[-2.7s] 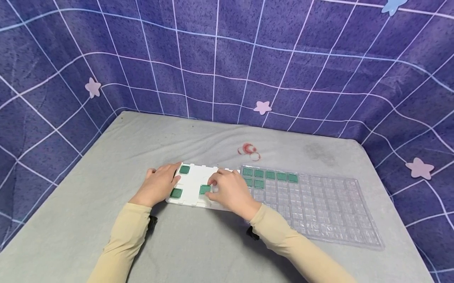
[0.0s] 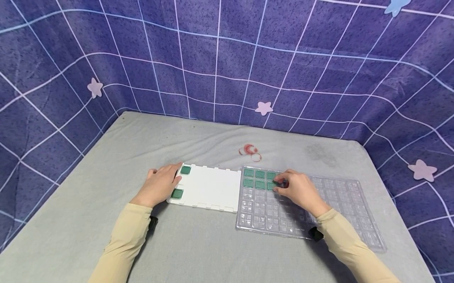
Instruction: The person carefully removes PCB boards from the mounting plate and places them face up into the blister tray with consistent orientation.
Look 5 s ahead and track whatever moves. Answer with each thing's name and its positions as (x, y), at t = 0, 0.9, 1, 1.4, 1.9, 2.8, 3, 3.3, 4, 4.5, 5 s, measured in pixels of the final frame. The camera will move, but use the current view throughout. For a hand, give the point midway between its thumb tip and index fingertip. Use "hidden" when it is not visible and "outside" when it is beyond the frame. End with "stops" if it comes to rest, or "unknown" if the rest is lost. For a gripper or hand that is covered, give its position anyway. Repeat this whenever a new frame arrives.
right hand: (269, 186) (266, 185) (265, 185) (260, 182) (237, 183) (181, 193) (177, 194) stops

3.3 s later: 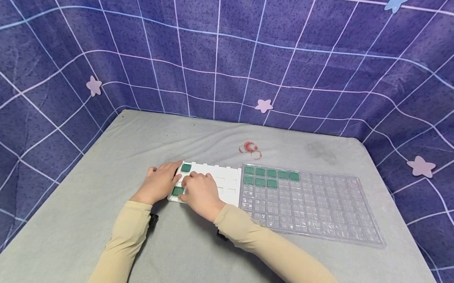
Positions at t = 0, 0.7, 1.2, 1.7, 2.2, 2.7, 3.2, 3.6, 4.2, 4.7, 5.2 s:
small green square PCB: (178, 191) (178, 191) (178, 190) (180, 191) (188, 187) (204, 185) (221, 185) (238, 184) (273, 181) (285, 185) (283, 185)
right hand: (176, 193) (178, 194) (176, 193) (178, 192) (187, 188) (202, 185) (220, 186) (237, 184) (271, 183) (283, 186) (283, 185)

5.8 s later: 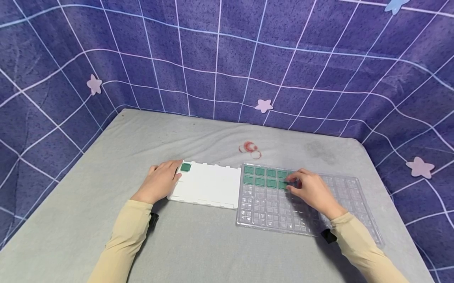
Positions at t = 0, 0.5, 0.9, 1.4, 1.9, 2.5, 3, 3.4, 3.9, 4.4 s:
right hand: (282, 184) (274, 182) (264, 179) (239, 172) (204, 165) (185, 167) stops

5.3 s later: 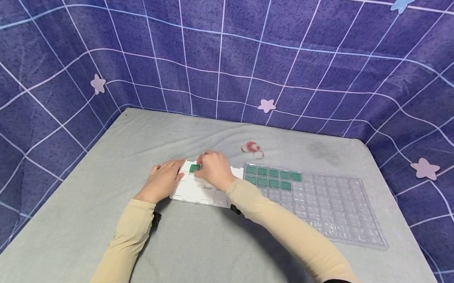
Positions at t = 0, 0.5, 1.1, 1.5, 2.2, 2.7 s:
small green square PCB: (194, 168) (200, 170) (212, 174) (231, 179) (264, 181) (290, 184)
right hand: (192, 169) (198, 171) (211, 176) (229, 179) (262, 182) (287, 184)

